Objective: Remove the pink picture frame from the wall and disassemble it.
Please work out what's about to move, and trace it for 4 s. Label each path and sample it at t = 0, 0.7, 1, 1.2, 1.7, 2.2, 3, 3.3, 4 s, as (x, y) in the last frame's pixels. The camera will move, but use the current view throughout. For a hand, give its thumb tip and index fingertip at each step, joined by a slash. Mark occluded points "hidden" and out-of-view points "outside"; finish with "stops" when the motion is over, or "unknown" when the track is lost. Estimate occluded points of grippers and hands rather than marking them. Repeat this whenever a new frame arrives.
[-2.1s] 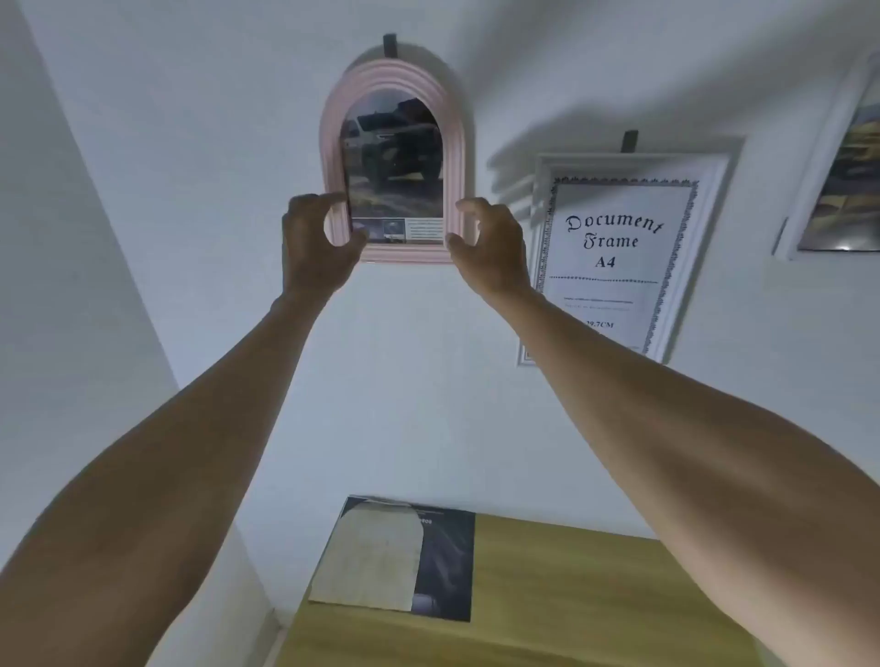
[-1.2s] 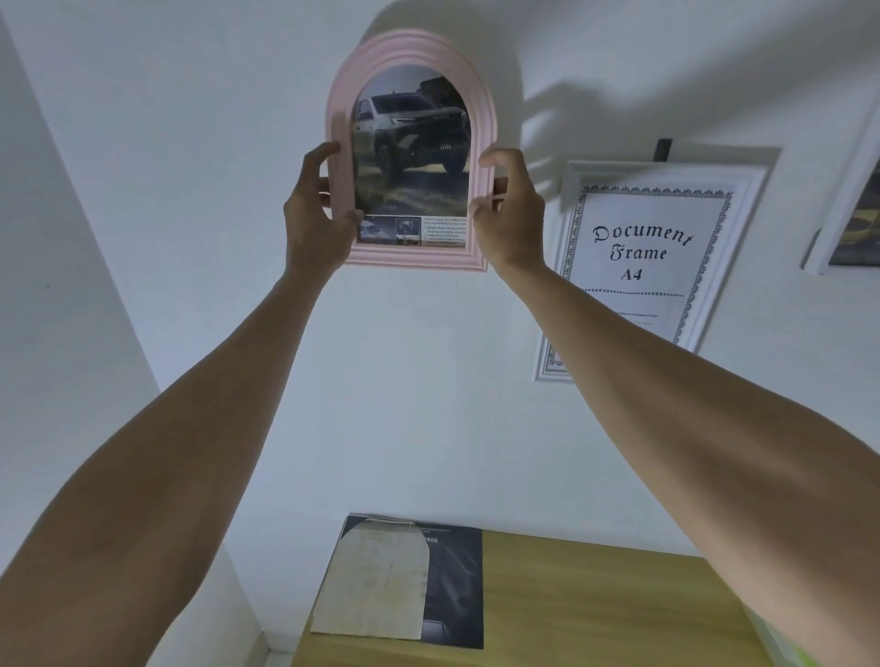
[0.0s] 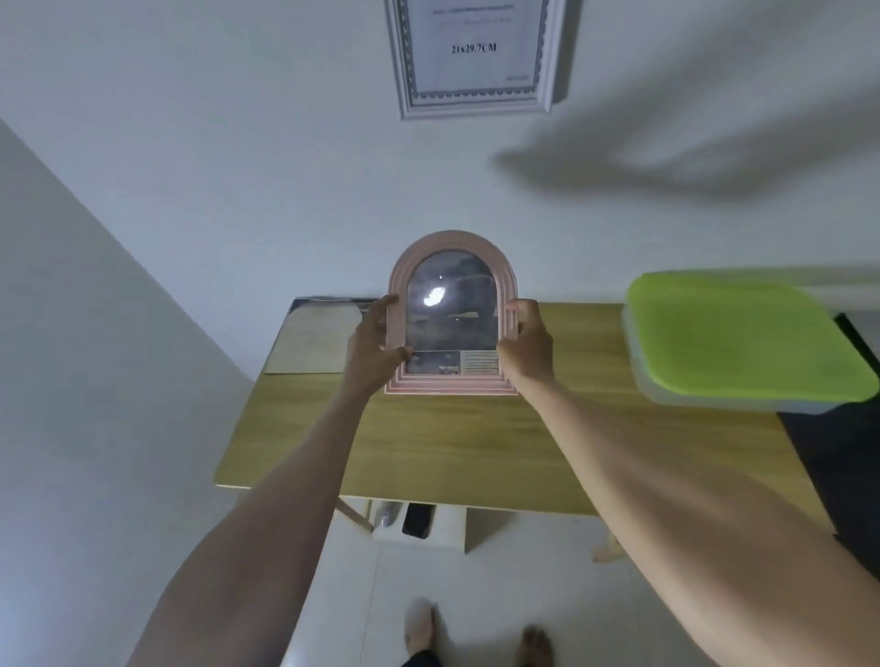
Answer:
pink arched picture frame: (451, 315) (449, 358) (449, 364) (461, 359) (474, 318) (471, 363) (462, 419) stops
brown arched backing board: hidden hidden hidden hidden (466, 316) (469, 360) (461, 415) stops
arched car brochure cutout with dashboard photos: (451, 314) (452, 354) (454, 367) (465, 361) hidden hidden hidden hidden hidden
left hand: (412, 355)/(398, 302) (426, 378)/(418, 325) (426, 378)/(432, 320) (438, 370)/(442, 311) (448, 314)/(425, 283) (441, 368)/(424, 331) (436, 420)/(416, 390) (449, 420)/(414, 377) (452, 475)/(414, 392)
right hand: (516, 353)/(507, 310) (475, 332)/(484, 304) (434, 292)/(443, 272) (437, 294)/(454, 274) (514, 272)/(503, 243) (514, 341)/(522, 310) (506, 403)/(508, 377) (473, 380)/(478, 355) (454, 377)/(466, 357)

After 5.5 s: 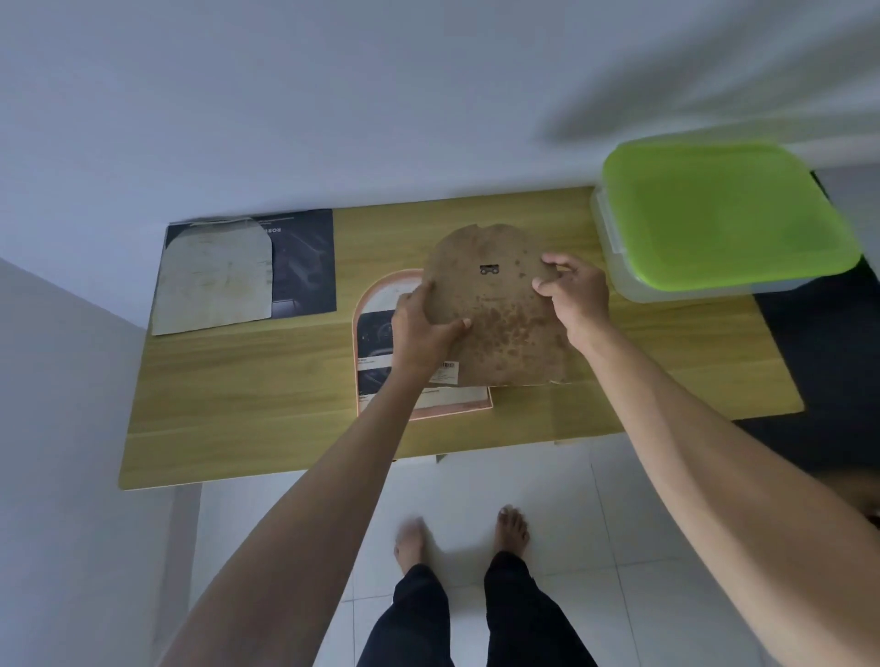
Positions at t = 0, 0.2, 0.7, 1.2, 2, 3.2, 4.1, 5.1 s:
brown arched backing board: (495, 308) (535, 324) (546, 339) (542, 347) (551, 339) stops
arched car brochure cutout with dashboard photos: (385, 349) (385, 349) (385, 349) (385, 349) (413, 341) (489, 327) (660, 369) (689, 363)
left hand: (471, 322)/(430, 281) (516, 335)/(474, 296) (523, 348)/(498, 335) (513, 361)/(503, 346) (417, 365)/(378, 337) (447, 340)/(437, 309) (638, 366)/(630, 333) (386, 307)/(372, 293)
right hand: (534, 286)/(541, 259) (568, 303)/(581, 271) (587, 321)/(593, 291) (581, 330)/(584, 308) (449, 355)/(446, 332) (542, 331)/(538, 289) (735, 362)/(721, 336) (501, 308)/(490, 289)

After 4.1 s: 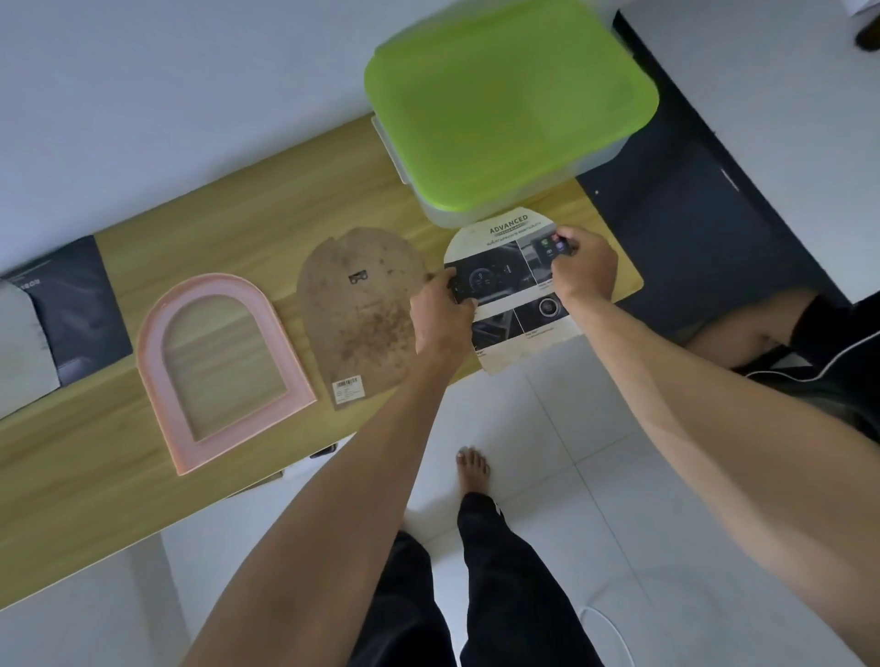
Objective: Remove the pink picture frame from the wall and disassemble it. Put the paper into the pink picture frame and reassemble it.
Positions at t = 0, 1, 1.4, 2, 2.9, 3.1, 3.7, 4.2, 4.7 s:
arched car brochure cutout with dashboard photos: (514, 287) (538, 274) stops
arched truck picture with stained white back: (21, 347) (21, 347) (21, 347) (5, 351) (45, 322) (118, 311) (238, 351) (239, 358) (248, 364)
left hand: (464, 302)/(451, 268) (158, 338)/(142, 326) outside outside outside (36, 375)/(1, 350) (181, 413)/(145, 384) (172, 410)/(142, 389) (186, 419)/(162, 401)
right hand: (567, 261)/(548, 237) (290, 293)/(274, 275) (55, 364)/(47, 330) (7, 363)/(14, 327) (72, 330)/(45, 297) (153, 322)/(130, 284) (283, 365)/(260, 323) (272, 366)/(260, 335) (270, 368)/(270, 338)

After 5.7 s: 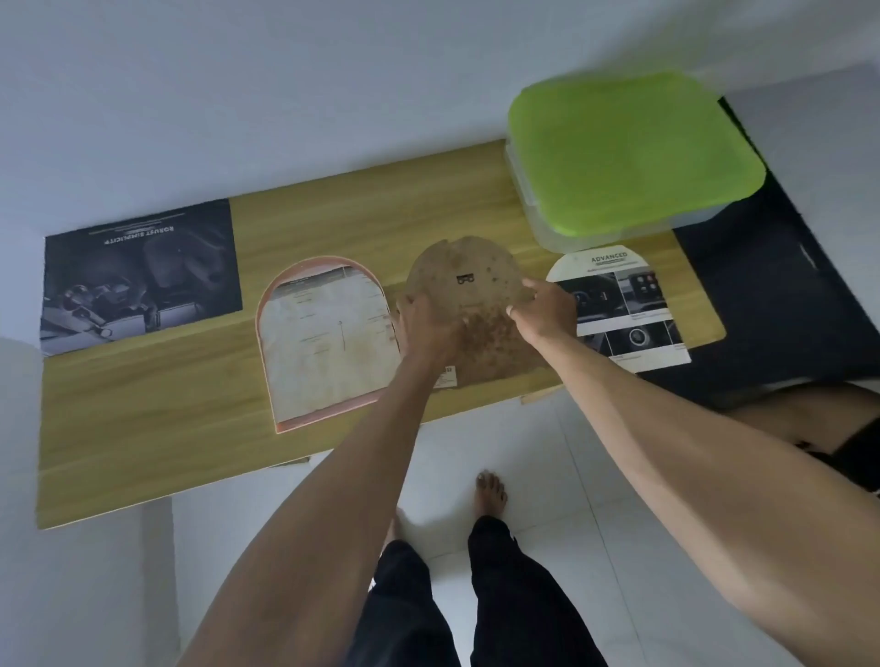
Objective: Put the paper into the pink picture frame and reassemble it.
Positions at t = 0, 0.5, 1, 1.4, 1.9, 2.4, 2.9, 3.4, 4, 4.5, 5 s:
pink arched picture frame: (329, 345) (329, 345) (329, 345) (329, 345) (329, 345) (329, 345) (329, 345) (329, 345) (320, 335) (305, 297) (259, 236)
brown arched backing board: (474, 311) (481, 307) (397, 301) (329, 343) (330, 336) (331, 337) (330, 334) (330, 334) (329, 330) (318, 293) (284, 254)
left hand: (467, 321)/(435, 300) (455, 297)/(432, 273) (352, 304)/(324, 274) (275, 347)/(245, 327) (278, 339)/(248, 321) (280, 340)/(250, 321) (297, 379)/(254, 326) (304, 380)/(260, 327) (311, 374)/(269, 330) (312, 349)/(271, 303) (275, 201)/(216, 143)
right hand: (518, 304)/(524, 279) (520, 301)/(528, 269) (435, 290)/(443, 251) (354, 330)/(365, 293) (352, 326)/(367, 292) (352, 327)/(369, 287) (361, 366)/(371, 297) (355, 369)/(369, 298) (353, 349)/(371, 293) (347, 288)/(360, 224) (277, 252)/(292, 143)

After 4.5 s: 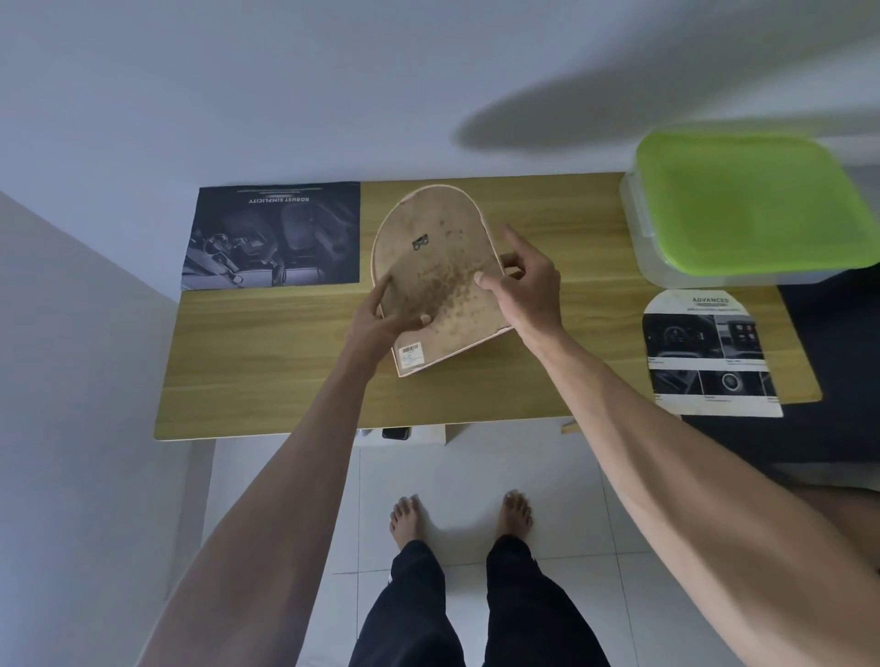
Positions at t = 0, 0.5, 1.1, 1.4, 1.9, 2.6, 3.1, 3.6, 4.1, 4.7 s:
pink arched picture frame: (437, 279) (434, 216) (432, 221) (409, 158) outside hidden hidden hidden hidden hidden
brown arched backing board: (437, 279) (434, 236) hidden hidden hidden hidden hidden hidden hidden hidden
arched truck picture with stained white back: hidden hidden (433, 217) (410, 157) outside hidden hidden hidden hidden hidden
left hand: (434, 327)/(396, 280) (461, 187)/(418, 130) (360, 233)/(361, 169) (323, 176)/(315, 98) outside unknown
right hand: (483, 278)/(504, 223) (444, 233)/(492, 141) (500, 205)/(497, 186) (485, 146)/(482, 109) outside unknown

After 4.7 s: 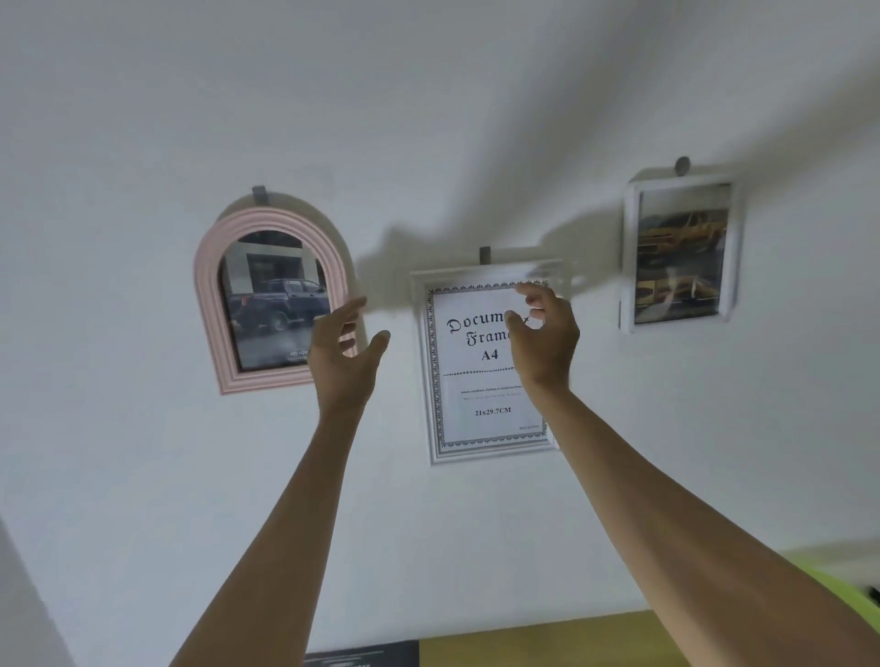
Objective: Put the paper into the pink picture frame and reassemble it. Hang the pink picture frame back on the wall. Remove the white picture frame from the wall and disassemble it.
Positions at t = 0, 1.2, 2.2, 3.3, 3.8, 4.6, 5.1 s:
white rectangular document frame: (492, 362) (509, 397) outside outside outside outside outside
left hand: (385, 336)/(363, 301) (442, 423)/(421, 347) outside outside outside/(472, 638) outside outside
right hand: (512, 318)/(515, 291) (585, 388)/(568, 352) outside (503, 641)/(502, 585) (581, 598)/(567, 546) outside outside

